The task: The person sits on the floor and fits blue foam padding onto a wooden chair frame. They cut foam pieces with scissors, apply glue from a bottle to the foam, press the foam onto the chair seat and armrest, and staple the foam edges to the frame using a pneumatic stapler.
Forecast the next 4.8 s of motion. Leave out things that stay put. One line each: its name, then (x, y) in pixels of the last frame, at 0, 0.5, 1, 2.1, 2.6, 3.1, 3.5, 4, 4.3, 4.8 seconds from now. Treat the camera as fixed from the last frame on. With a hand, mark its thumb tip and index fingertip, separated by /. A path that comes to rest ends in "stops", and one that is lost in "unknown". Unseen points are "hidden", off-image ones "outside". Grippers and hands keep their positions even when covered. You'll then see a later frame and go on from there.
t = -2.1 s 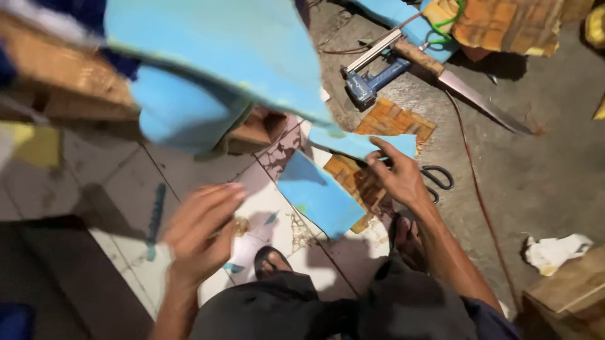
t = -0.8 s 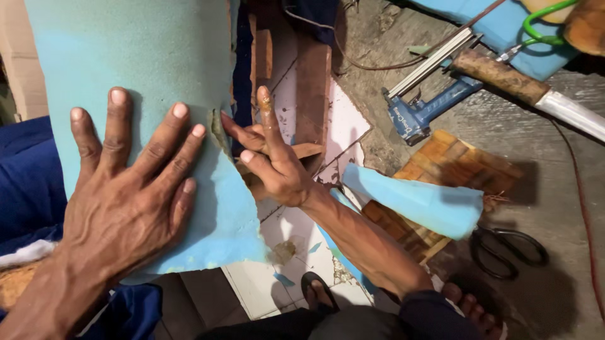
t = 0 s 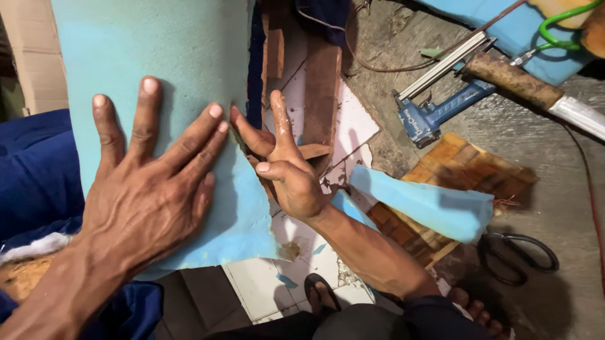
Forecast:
large blue-green foam sheet: (161, 109) (157, 103) (157, 97) (172, 104) (169, 110) (172, 110) (176, 106) (178, 107) (181, 109) (172, 103)
left hand: (210, 178)/(222, 130) (215, 175)/(229, 126) (216, 172)/(228, 121) (248, 183)/(241, 128) (241, 174)/(231, 129) (264, 208)/(254, 128) (245, 220)/(252, 170) (242, 224)/(253, 182) (244, 246)/(271, 200) (226, 230)/(247, 203)
right hand: (266, 172)/(273, 94) (270, 170)/(278, 92) (232, 147)/(268, 93) (239, 182)/(260, 143) (245, 172)/(272, 130) (257, 182)/(276, 138) (238, 199)/(260, 154) (230, 201)/(252, 157) (249, 182)/(255, 148) (242, 162)/(260, 134)

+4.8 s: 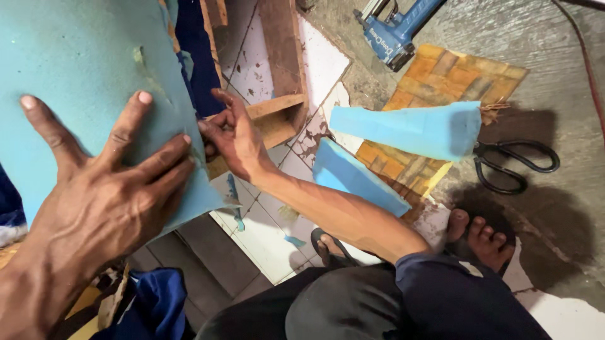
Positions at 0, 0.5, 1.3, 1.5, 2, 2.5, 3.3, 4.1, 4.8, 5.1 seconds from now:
large blue-green foam sheet: (95, 71) (100, 87) (107, 118) (104, 123) (108, 121) (110, 113) (91, 131) (220, 161) stops
left hand: (190, 194)/(207, 163) (203, 190)/(202, 134) (195, 169)/(203, 128) (192, 172)/(200, 131) (194, 169)/(197, 134) (196, 168)/(205, 130) (191, 175)/(204, 126) (258, 222)/(253, 203) (310, 212)/(279, 201) (301, 211)/(276, 200)
right hand: (202, 126)/(215, 93) (211, 173)/(218, 132) (211, 185)/(218, 154) (215, 197)/(221, 163) (217, 203)/(221, 162) (214, 209)/(224, 145) (229, 208)/(232, 163) (248, 206)/(262, 144) (370, 240)/(356, 211) (304, 244)/(287, 213)

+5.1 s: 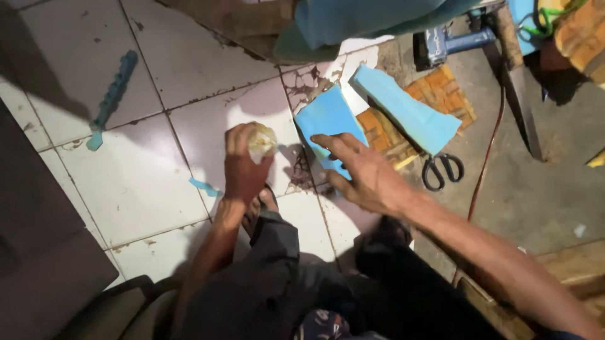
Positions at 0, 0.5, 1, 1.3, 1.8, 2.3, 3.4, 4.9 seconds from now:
small clear glue bottle: (260, 142) (317, 143) (321, 166) (321, 174) (280, 130) (318, 102) (314, 115) (324, 126)
left hand: (270, 149)/(256, 121) (322, 161)/(312, 121) (314, 144)/(328, 154) (314, 143)/(323, 154) (267, 98)/(288, 92) (297, 55)/(354, 31) (296, 95)/(313, 97) (312, 99)/(329, 98)
right hand: (328, 177)/(316, 137) (344, 150)/(352, 115) (331, 192)/(331, 180) (337, 196)/(337, 195) (343, 166)/(333, 122) (373, 95)/(369, 45) (327, 177)/(315, 134) (380, 99)/(392, 31)

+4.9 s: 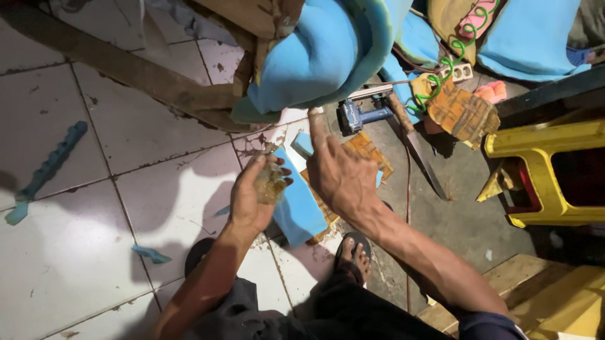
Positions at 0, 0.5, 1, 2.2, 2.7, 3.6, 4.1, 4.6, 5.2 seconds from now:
small clear glue bottle: (270, 180) (245, 172) (252, 176) (256, 179) (257, 181) (235, 175) (240, 206) (240, 196) (240, 184)
rectangular blue foam piece: (296, 203) (296, 203) (296, 203) (296, 203) (296, 203) (296, 203) (284, 197) (282, 201) (313, 219)
left hand: (259, 158)/(274, 157) (217, 151)/(239, 150) (233, 160)/(244, 156) (243, 161)/(253, 160) (239, 159)/(255, 160) (217, 161)/(228, 158) (232, 189)/(228, 184) (261, 201)/(260, 179) (318, 285)/(352, 276)
right hand: (313, 154)/(314, 106) (286, 204)/(268, 173) (265, 217)/(253, 193) (352, 149)/(343, 109) (315, 177)/(300, 141) (282, 216)/(267, 180) (291, 208)/(319, 161) (321, 211)/(317, 164) (356, 220)/(342, 163)

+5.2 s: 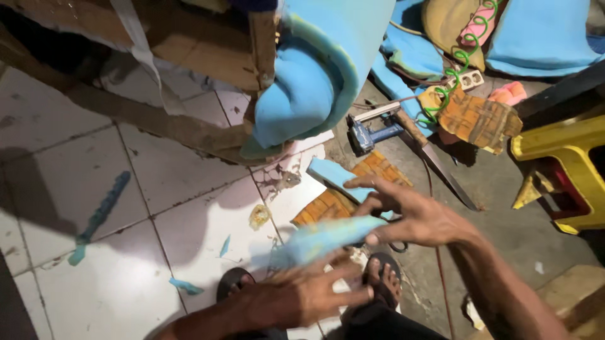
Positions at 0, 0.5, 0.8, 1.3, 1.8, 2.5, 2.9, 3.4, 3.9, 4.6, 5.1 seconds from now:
rectangular blue foam piece: (321, 240) (408, 167) (401, 156) (377, 133) (382, 126) (379, 116) (366, 95) (362, 85) (405, 121) (379, 136) (388, 126)
left hand: (336, 307)/(370, 296) (339, 194)/(354, 170) (347, 141)/(335, 83) (313, 102)/(308, 51) (293, 92)/(295, 64) (309, 85)/(309, 55) (302, 85)/(302, 82) (316, 87)/(302, 61) (336, 117)/(326, 74) (287, 103)/(306, 81) (301, 104)/(316, 69)
right hand: (367, 239)/(350, 184) (372, 138)/(372, 94) (360, 122)/(366, 79) (343, 122)/(358, 79) (318, 137)/(339, 95) (352, 74)/(384, 13) (284, 47)/outside (320, 27)/outside (352, 75)/(361, 31) (333, 67)/(354, 16) (335, 87)/(359, 31)

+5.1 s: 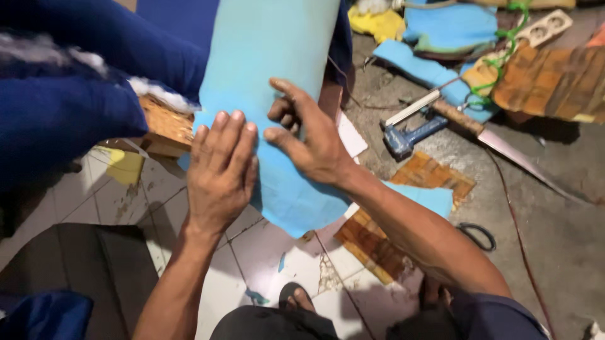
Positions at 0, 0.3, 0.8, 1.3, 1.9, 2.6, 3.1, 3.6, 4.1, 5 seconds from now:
rectangular blue foam piece: (274, 172) (265, 204) (244, 192) (236, 185) (223, 181) (205, 187) (183, 176) (182, 179) (211, 164) (250, 156)
left hand: (254, 153)/(252, 124) (262, 171)/(272, 143) (258, 174)/(268, 155) (254, 167)/(267, 152) (265, 193)/(279, 157) (275, 228)/(288, 181) (232, 208)/(266, 181) (237, 205)/(268, 179) (258, 209)/(285, 182) (264, 201)/(255, 206)
right hand: (270, 134)/(276, 82) (299, 188)/(309, 148) (268, 191)/(285, 160) (275, 183)/(290, 159) (273, 191)/(295, 162) (271, 194)/(282, 178) (251, 193)/(260, 186) (258, 188)/(272, 172) (289, 191)/(299, 162) (304, 181)/(332, 137)

